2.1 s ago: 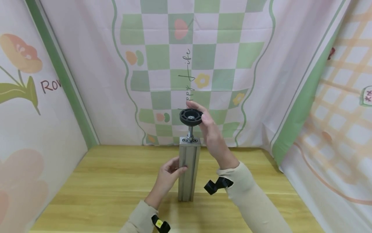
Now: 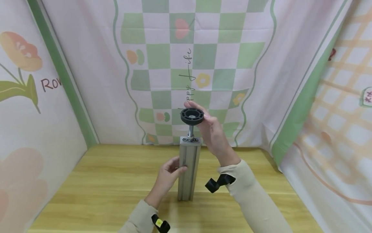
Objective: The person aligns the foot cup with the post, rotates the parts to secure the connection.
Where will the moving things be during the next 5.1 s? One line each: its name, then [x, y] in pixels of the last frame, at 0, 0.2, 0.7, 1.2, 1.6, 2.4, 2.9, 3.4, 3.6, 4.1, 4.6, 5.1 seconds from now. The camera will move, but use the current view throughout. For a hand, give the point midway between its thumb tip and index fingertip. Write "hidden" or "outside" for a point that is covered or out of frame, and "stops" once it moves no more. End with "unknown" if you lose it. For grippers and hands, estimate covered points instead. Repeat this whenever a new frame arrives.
right hand: [204, 108] [203, 108] [204, 113] [204, 116] [204, 108] [204, 110] [204, 115] [205, 117] [203, 117] [205, 107] [204, 110] [206, 116]

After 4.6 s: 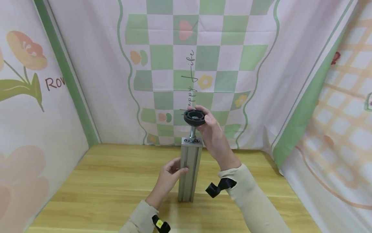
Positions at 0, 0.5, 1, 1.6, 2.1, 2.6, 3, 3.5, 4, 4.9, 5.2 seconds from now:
right hand: [206, 112] [208, 117] [205, 119] [209, 109] [206, 113] [208, 118] [206, 119] [205, 113] [205, 111] [205, 114] [202, 117]

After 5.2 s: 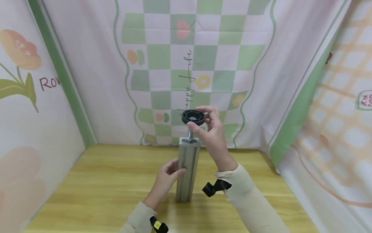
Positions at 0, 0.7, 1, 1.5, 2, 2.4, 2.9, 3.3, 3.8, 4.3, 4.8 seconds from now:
right hand: [200, 117] [204, 113] [204, 114] [202, 115] [202, 113] [204, 111] [204, 114] [204, 117] [203, 120] [206, 109] [204, 113]

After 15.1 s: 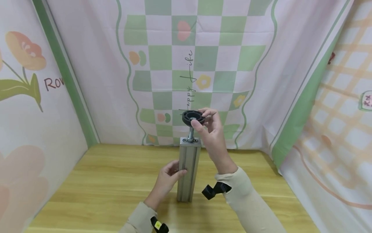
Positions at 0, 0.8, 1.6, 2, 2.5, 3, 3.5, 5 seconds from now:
right hand: [206, 120] [207, 108] [203, 114] [204, 117] [202, 119] [205, 111] [205, 114] [206, 114]

